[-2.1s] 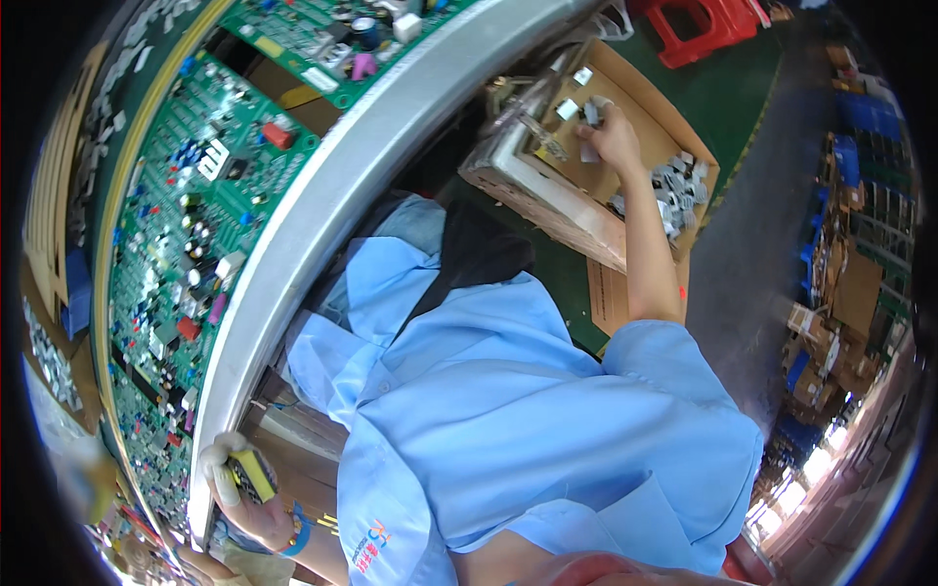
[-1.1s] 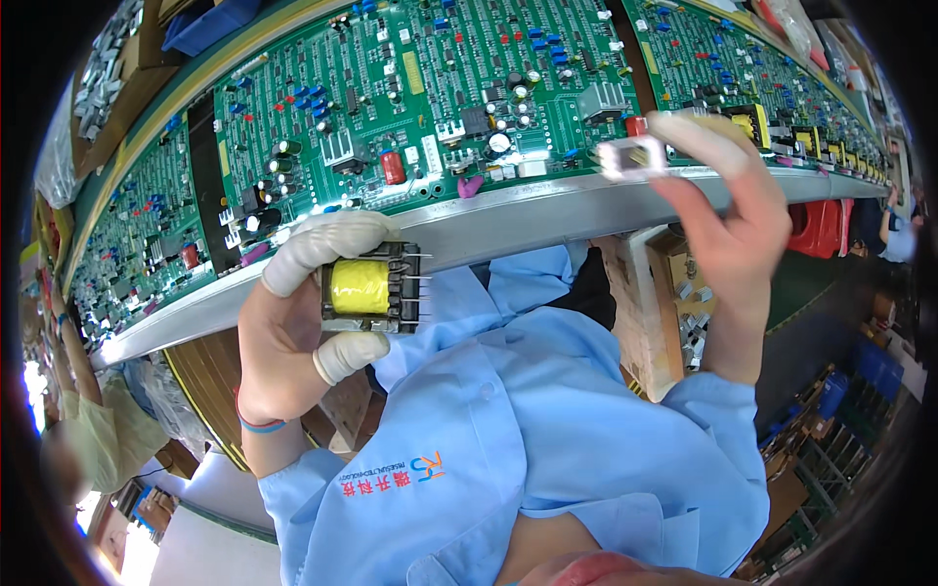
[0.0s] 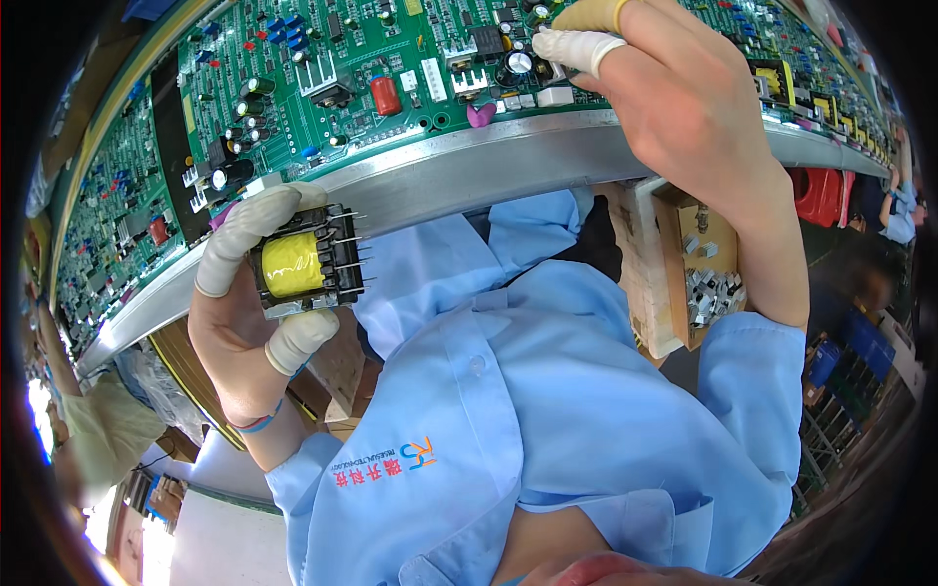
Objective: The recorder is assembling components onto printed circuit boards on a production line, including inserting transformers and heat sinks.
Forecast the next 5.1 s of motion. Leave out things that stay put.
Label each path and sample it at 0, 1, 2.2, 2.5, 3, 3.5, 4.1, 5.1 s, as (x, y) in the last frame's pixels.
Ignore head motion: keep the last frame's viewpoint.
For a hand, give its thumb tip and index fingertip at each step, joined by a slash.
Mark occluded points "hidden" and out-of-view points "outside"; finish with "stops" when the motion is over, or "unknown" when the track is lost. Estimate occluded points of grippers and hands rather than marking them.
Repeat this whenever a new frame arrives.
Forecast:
yellow and black transformer: (308, 261) (376, 239) (664, 37) (663, 51) (659, 71) (675, 48) stops
small aluminium heat sink: hidden hidden hidden (686, 243) (689, 241) (713, 246) (814, 78) outside
left hand: (344, 340)/(277, 196) (407, 310)/(348, 155) (590, 53)/outside (591, 69)/outside (582, 72)/(654, 7) (616, 72)/outside (239, 395)/(234, 389) (239, 423)/(233, 417)
right hand: (565, 56)/(565, 34) (585, 84)/(601, 65) (699, 244)/(711, 234) (682, 244)/(695, 236) (685, 239)/(699, 238) (703, 244)/(712, 236) (827, 95)/(816, 64) outside

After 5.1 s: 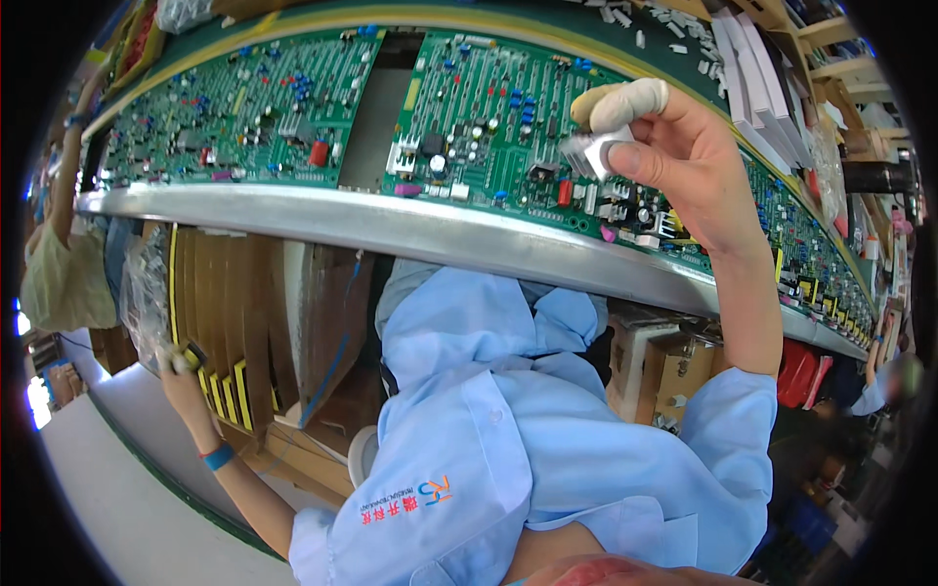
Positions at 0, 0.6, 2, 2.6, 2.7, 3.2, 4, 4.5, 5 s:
yellow and black transformer: (191, 357) (281, 297) (501, 157) (514, 166) (515, 168) (512, 168) (522, 162) (530, 170) (520, 172)
small aluminium heat sink: (598, 154) (475, 171) hidden hidden hidden hidden (486, 173) stops
left hand: (178, 355)/(176, 346) (244, 282)/(268, 255) (488, 189)/(559, 80) (487, 181)/(585, 108) (489, 182)/(586, 111) (491, 189)/(537, 95) (456, 194)/(466, 128) (500, 271)/(505, 221) (507, 265)/(503, 211)
right hand: (615, 150)/(592, 105) (503, 184)/(469, 150) (618, 103)/(637, 55) (657, 135)/(675, 94) (654, 132)/(670, 91) (645, 137)/(664, 98) (554, 201)/(544, 133) (544, 200)/(517, 135) (541, 192)/(559, 169)

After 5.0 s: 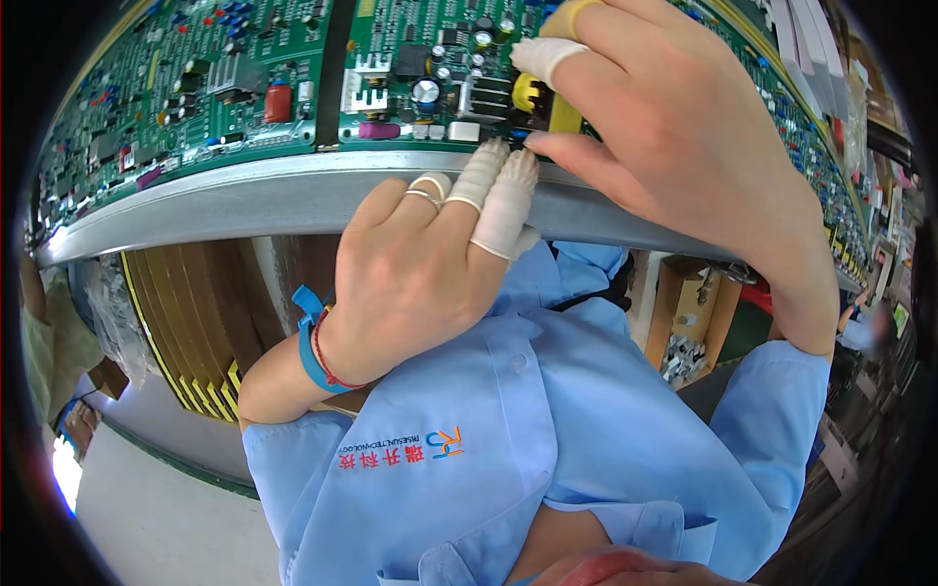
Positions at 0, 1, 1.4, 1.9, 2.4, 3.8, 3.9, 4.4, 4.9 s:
yellow and black transformer: (548, 101) (565, 100) (565, 103) (563, 118) (584, 93) stops
green circuit board: (234, 81) (234, 81) (234, 81) (234, 81) (234, 81) (189, 22) (166, 28) (125, 71) (120, 103)
left hand: (520, 223)/(514, 154) (520, 232)/(523, 165) (524, 233)/(520, 176) (523, 236)/(521, 189) (384, 64)/outside outside outside outside outside
right hand: (586, 136)/(616, 102) (594, 131)/(554, 57) (600, 153)/(552, 66) (601, 183)/(553, 75) (579, 258)/(558, 207) (341, 220)/(329, 175) (324, 218)/(314, 177) (316, 189)/(325, 169) (339, 134)/(349, 123)

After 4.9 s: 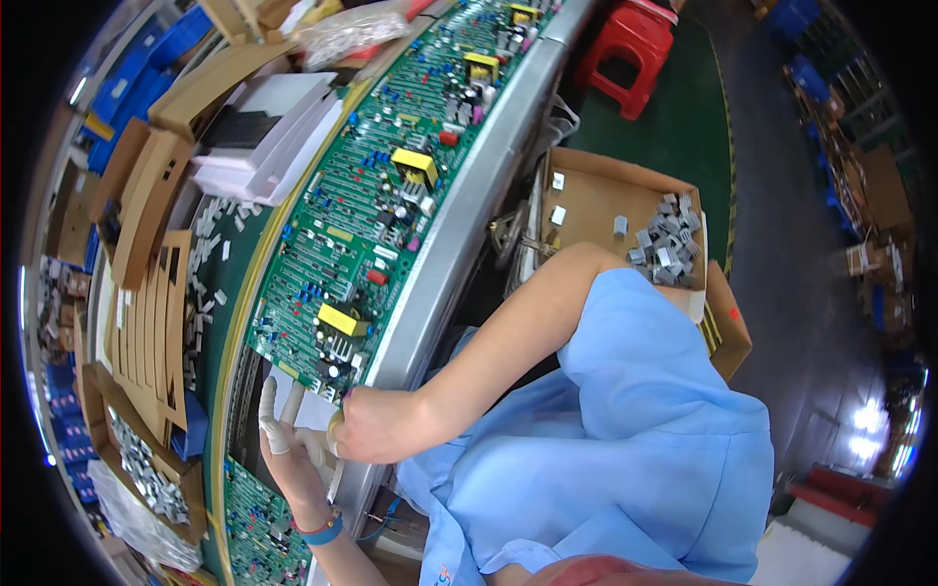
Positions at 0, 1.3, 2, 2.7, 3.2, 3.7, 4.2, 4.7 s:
yellow and black transformer: hidden hidden hidden (732, 428) (732, 428) (730, 428) (802, 419) (798, 465)
left hand: (256, 418)/(269, 382) (237, 413)/(237, 380) (321, 458)/(277, 428) (299, 456)/(259, 431) (296, 454)/(255, 427) (316, 458)/(268, 433) (328, 459)/(282, 432) (333, 456)/(284, 432)
right hand: (365, 441)/(360, 433) (800, 410)/(806, 399) (712, 430)/(710, 431) (725, 424)/(733, 426) (723, 421)/(733, 423) (727, 426)/(737, 432) (797, 429)/(821, 415) (789, 466)/(817, 458)

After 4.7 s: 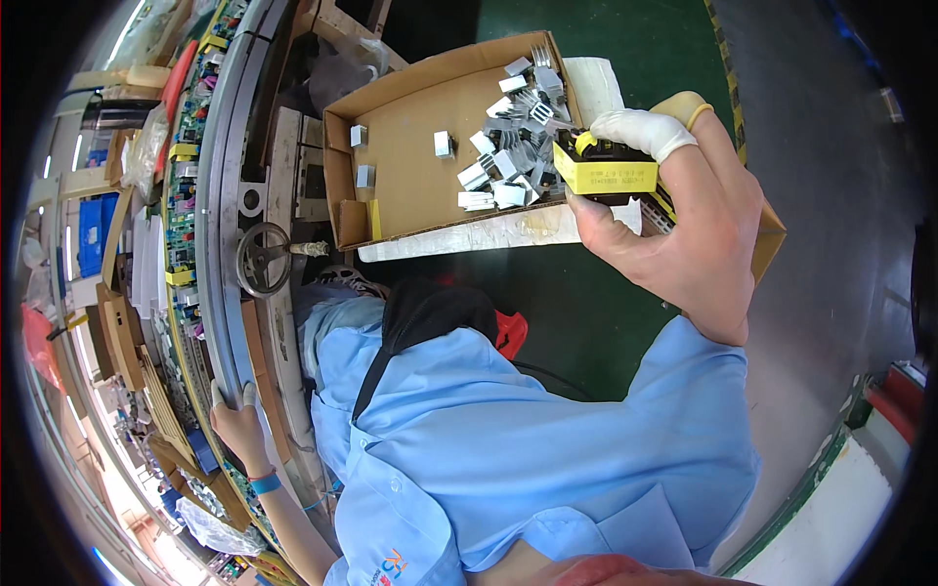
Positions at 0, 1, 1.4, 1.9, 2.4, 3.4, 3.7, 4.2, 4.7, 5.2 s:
yellow and black transformer: (605, 166) (725, 136) (695, 229) (679, 237) hidden hidden hidden hidden hidden hidden
green circuit board: hidden hidden hidden hidden hidden (262, 499) (284, 486) (245, 444) (222, 402) (222, 402)
green circuit board: hidden hidden hidden hidden hidden (259, 566) (284, 549) (249, 516) (226, 493) (215, 491)
left hand: (246, 386)/(212, 382) (241, 390)/(210, 384) (236, 392)/(210, 387) (225, 403)/(203, 397) (243, 376)/(225, 375) (271, 569)/(262, 569) (280, 559)/(280, 563) (257, 530)/(255, 526) (242, 499)/(232, 500) (171, 383)/(158, 366)
right hand: (600, 179)/(608, 127) (712, 140)/(733, 137) (687, 231)/(703, 228) (671, 239)/(688, 234) (735, 188)/(739, 189) (222, 388)/(208, 405) (165, 331)/(157, 350) (167, 342)/(167, 354) (164, 328)/(164, 335) (161, 349)/(158, 348)

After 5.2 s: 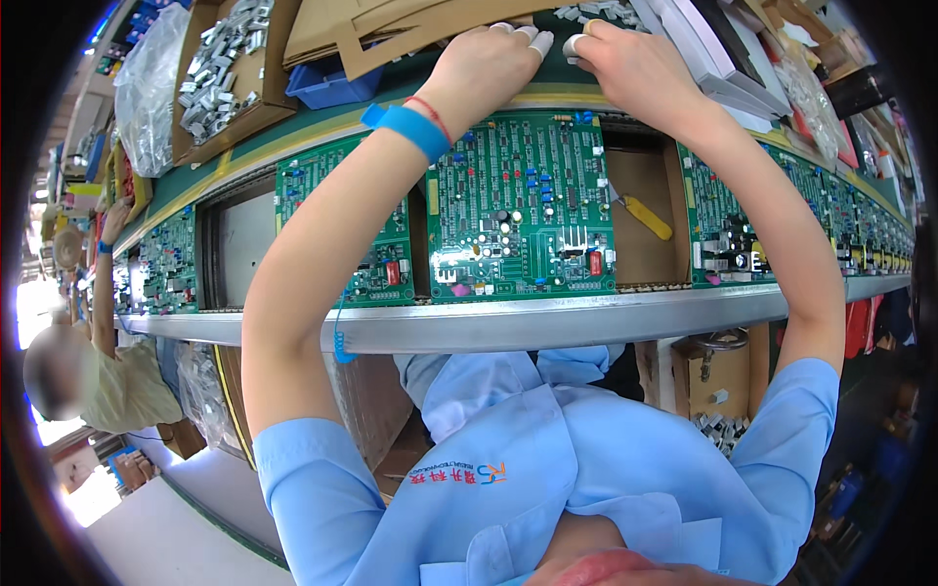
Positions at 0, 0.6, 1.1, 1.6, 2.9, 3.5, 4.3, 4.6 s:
white plastic connector: hidden (520, 121) (492, 118) (486, 119) (494, 119) stops
white plastic connector: hidden hidden hidden hidden (462, 61) (429, 254) (448, 274) (448, 274)
left hand: (513, 58)/(541, 35) (523, 64)/(515, 60) (476, 69)/(465, 60) (470, 70)/(461, 60) (469, 64)/(469, 54) (427, 269)/(414, 273) (431, 172)/(416, 172) (486, 63)/(477, 58)
right hand: (586, 62)/(586, 53) (525, 120)/(533, 112) (493, 114)/(503, 109) (493, 119)/(505, 116) (518, 68)/(520, 56) (578, 53)/(579, 49) (593, 68)/(586, 62) (576, 67)/(585, 61)

